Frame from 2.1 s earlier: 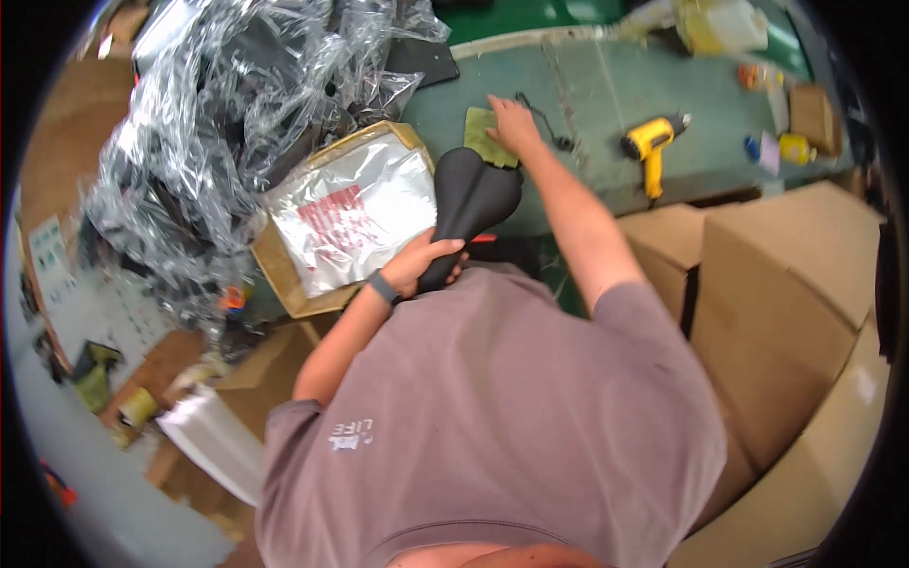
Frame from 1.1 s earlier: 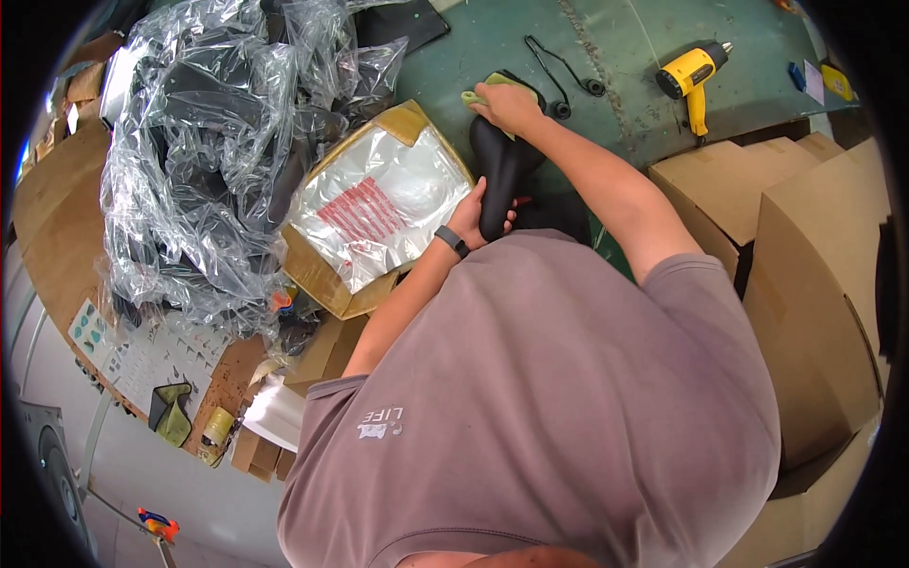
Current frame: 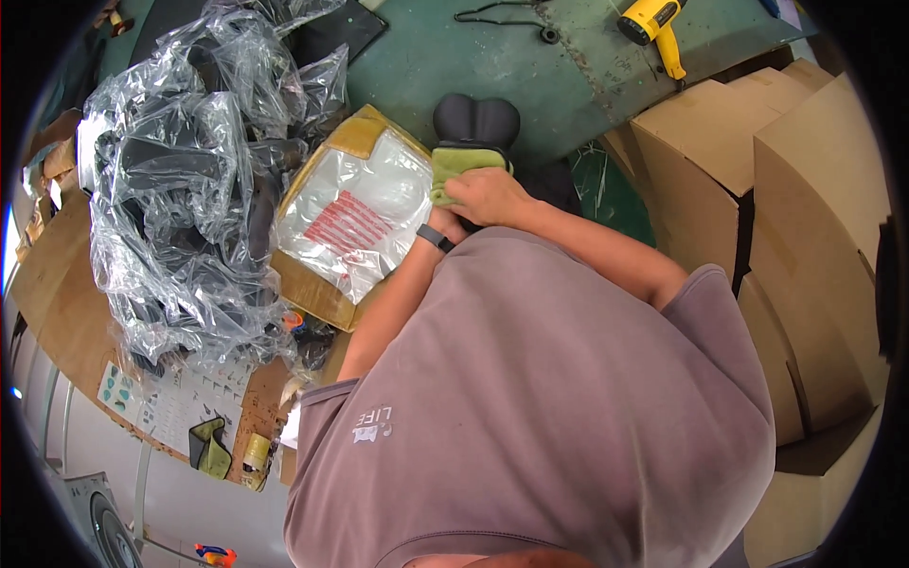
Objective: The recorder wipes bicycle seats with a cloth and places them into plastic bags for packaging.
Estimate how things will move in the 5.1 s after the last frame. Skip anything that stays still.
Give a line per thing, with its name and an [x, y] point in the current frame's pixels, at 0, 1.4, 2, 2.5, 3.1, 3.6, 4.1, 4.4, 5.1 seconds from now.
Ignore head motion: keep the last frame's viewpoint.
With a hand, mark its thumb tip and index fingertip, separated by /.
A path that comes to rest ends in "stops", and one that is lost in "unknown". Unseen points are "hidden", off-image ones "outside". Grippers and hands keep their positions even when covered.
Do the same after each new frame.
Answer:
black bicycle seat: [474, 142] [499, 131] [480, 98] [482, 100] [483, 103] [484, 97] [483, 89] [460, 93] [419, 181]
green wiping cloth: [463, 168] hidden [530, 66] stops
left hand: [454, 166]/[488, 176] [488, 236]/[463, 195] [472, 112]/[469, 108] [470, 109]/[473, 111] [471, 119]/[469, 111] [472, 114]/[468, 113] [426, 145]/[421, 145] [410, 164]/[402, 168] [376, 179]/[375, 171]
right hand: [458, 180]/[467, 172] [473, 173]/[471, 136] [512, 99]/[512, 95] [501, 103]/[505, 106] [502, 98]/[509, 118] [503, 91]/[512, 113] [489, 136]/[521, 109] [465, 131]/[479, 112] [472, 228]/[463, 181]

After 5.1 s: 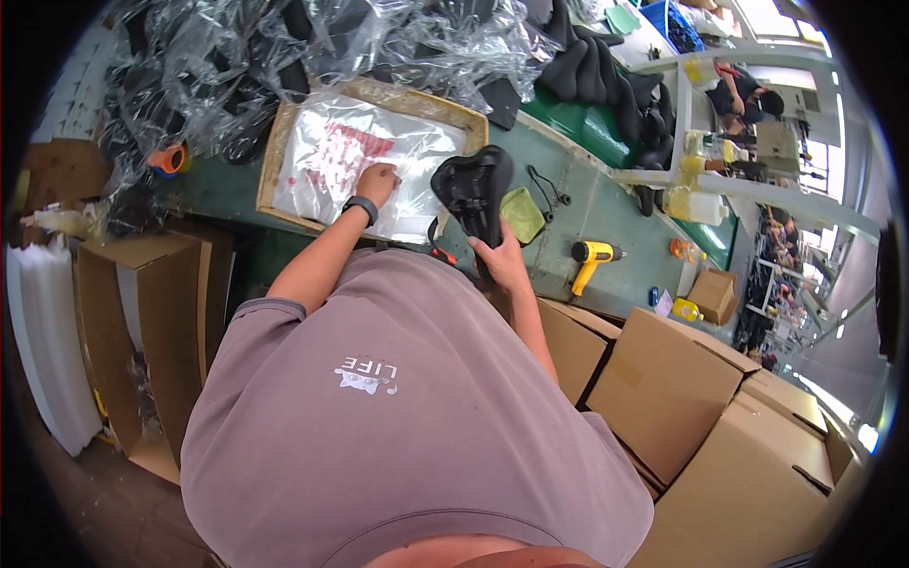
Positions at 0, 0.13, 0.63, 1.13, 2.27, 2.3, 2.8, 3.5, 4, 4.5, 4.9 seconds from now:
black bicycle seat: [474, 189] [434, 183] [421, 151] [481, 178] hidden hidden hidden hidden hidden hidden hidden
black bicycle seat: [564, 74] [564, 74] [564, 74] [564, 74] [563, 80] [566, 83] [527, 240] [472, 231] [455, 246] [458, 236] [466, 233]
green wiping cloth: [521, 216] [521, 216] [521, 216] [521, 216] [521, 216] [521, 216] [521, 216] [492, 208] [469, 215] [450, 247] [461, 244]
clear plastic bag with red print: [366, 163] [362, 162] [342, 159] [488, 88] hidden hidden hidden hidden hidden hidden hidden
left hand: [392, 168]/[391, 164] [394, 172]/[392, 176] [408, 197]/[416, 198] [467, 139]/[468, 140] outside [445, 5]/outside [497, 208]/[477, 222] [449, 235]/[460, 260] [437, 246]/[451, 262] [420, 248]/[431, 261] [433, 242]/[443, 251]
right hand: [470, 240]/[483, 217] [441, 229]/[457, 205] [451, 187]/[429, 187] [495, 221]/[541, 173] [572, 91]/[566, 99] [579, 93]/[573, 101] [559, 240]/[547, 230] [484, 218]/[484, 207] [453, 222]/[452, 220] [444, 270]/[442, 264] [453, 263]/[455, 258]

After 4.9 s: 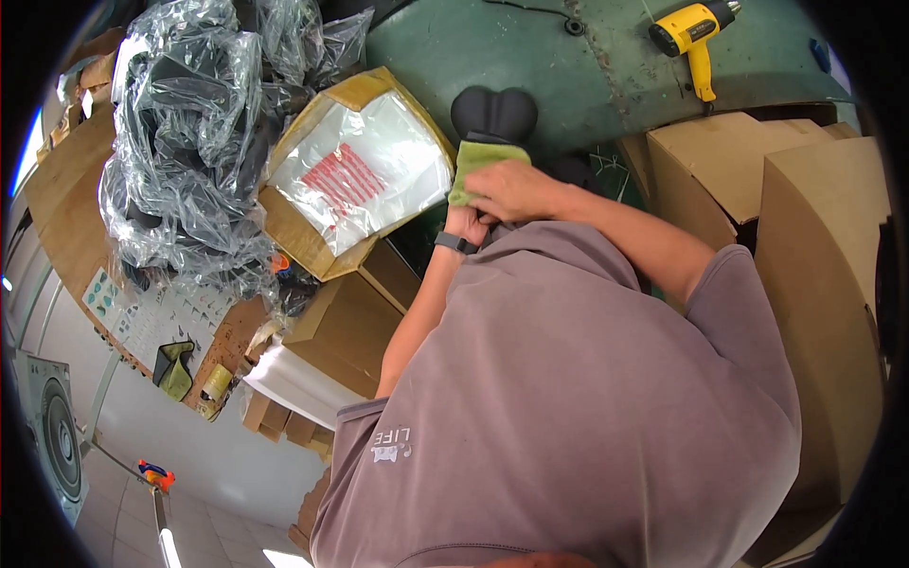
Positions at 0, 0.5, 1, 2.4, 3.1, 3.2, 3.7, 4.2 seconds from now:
black bicycle seat: [493, 135] [490, 133] [447, 133] [352, 181] [113, 285] [104, 254] hidden hidden
green wiping cloth: [483, 165] [483, 162] [527, 57] [532, 65] stops
clear plastic bag with red print: [358, 170] [358, 170] [358, 170] [289, 267] [110, 284] [102, 249] hidden hidden
left hand: [465, 173]/[484, 172] [468, 167]/[489, 169] [444, 176]/[480, 190] [335, 254]/[339, 248] [130, 285]/[128, 265] [117, 252]/[115, 241] [179, 234]/[180, 229] [449, 196]/[442, 175]
right hand: [477, 203]/[480, 191] [481, 188]/[486, 174] [543, 54]/[552, 35] [418, 178]/[380, 135] [286, 272]/[260, 253] [327, 233]/[307, 207] [519, 145]/[524, 117] unknown

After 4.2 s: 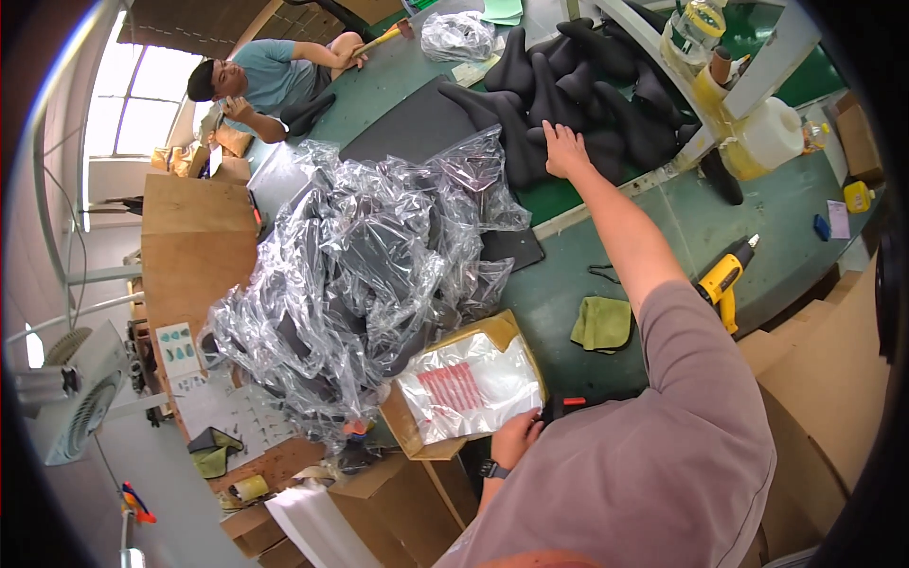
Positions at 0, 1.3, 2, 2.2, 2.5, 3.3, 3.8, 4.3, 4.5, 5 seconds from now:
black bicycle seat: [596, 149] [522, 385] [584, 358] [577, 368] [582, 366] [582, 367] [579, 361] [631, 329] [641, 328] [531, 340]
green wiping cloth: [602, 324] [588, 316] [589, 362] [589, 351] [569, 389] [567, 317] [604, 325] [618, 324] stops
left hand: [539, 424]/[537, 408] [541, 430]/[542, 423] [570, 387]/[591, 389] [564, 391]/[582, 392] [561, 394]/[577, 393] [564, 395]/[581, 396] [560, 397]/[577, 395] [554, 374]/[550, 372] [521, 381]/[516, 382] [473, 392]/[480, 388]
right hand: [553, 150]/[549, 121] [576, 317]/[584, 319] [594, 383]/[593, 365] [584, 367]/[589, 357] [565, 409]/[567, 400] [568, 323]/[571, 316] [604, 339]/[609, 329] [604, 376]/[625, 335] [619, 374]/[626, 362] [528, 414]/[522, 380]

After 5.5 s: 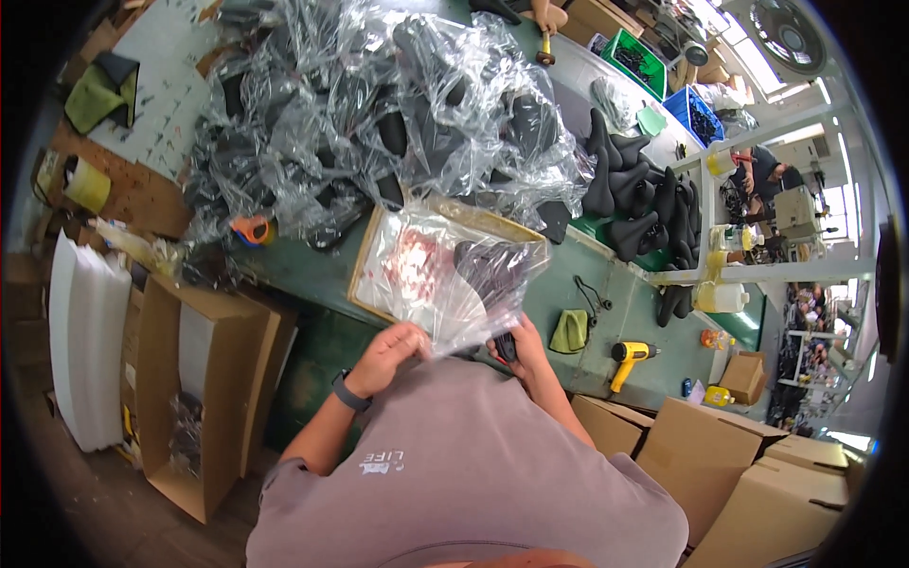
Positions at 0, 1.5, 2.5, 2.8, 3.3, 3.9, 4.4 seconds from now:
black bicycle seat: [631, 234] [625, 235] [544, 314] [535, 318] stops
black wire seat rail with coil springs: hidden hidden [594, 292] [556, 329] [549, 319] [548, 299] [597, 259]
left hand: [415, 336]/[425, 348] [551, 332]/[553, 317] [542, 350]/[528, 343] [548, 355]/[518, 340] [551, 354]/[518, 342] [551, 353]/[521, 341] [542, 359]/[528, 345]
right hand: [505, 317]/[498, 309] [626, 250]/[616, 250] [593, 310]/[603, 298] [557, 329]/[569, 335] [548, 325]/[564, 331] [549, 291]/[563, 297] [555, 327]/[569, 323]

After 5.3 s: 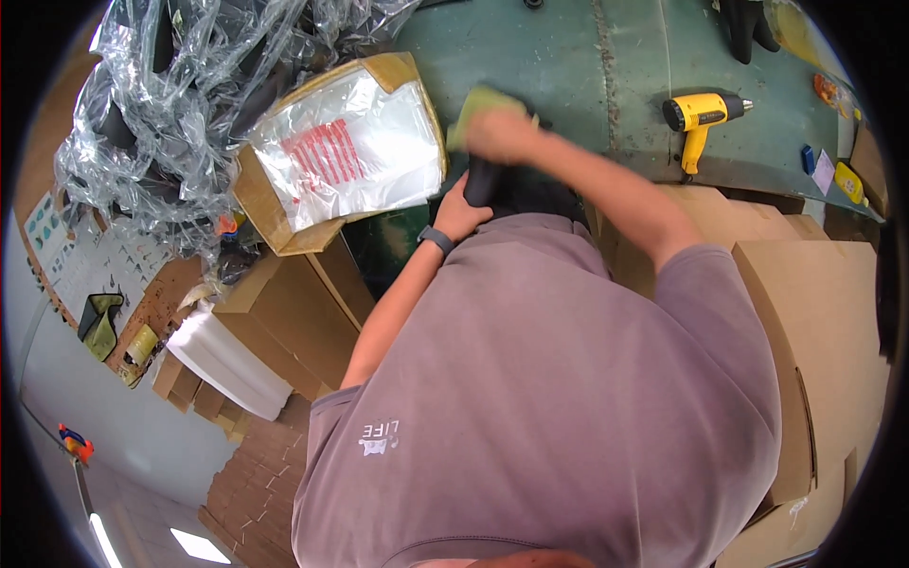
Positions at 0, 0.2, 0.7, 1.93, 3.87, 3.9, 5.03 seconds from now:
black bicycle seat: [486, 159] [494, 154] [503, 135] [534, 184] hidden hidden hidden
green wiping cloth: [486, 114] [484, 96] [552, 90] stops
clear plastic bag with red print: [345, 149] [345, 149] [345, 149] [337, 153] [92, 93] [91, 99] hidden
left hand: [490, 211]/[476, 176] [487, 210]/[478, 180] [494, 201]/[491, 175] [411, 135]/[407, 136] [85, 117]/[82, 117] [83, 124]/[79, 125] [519, 125]/[513, 102]
right hand: [469, 147]/[480, 139] [466, 124]/[480, 119] [530, 94]/[538, 90] [532, 191]/[529, 193] [454, 241]/[459, 210] [457, 238]/[463, 208] outside

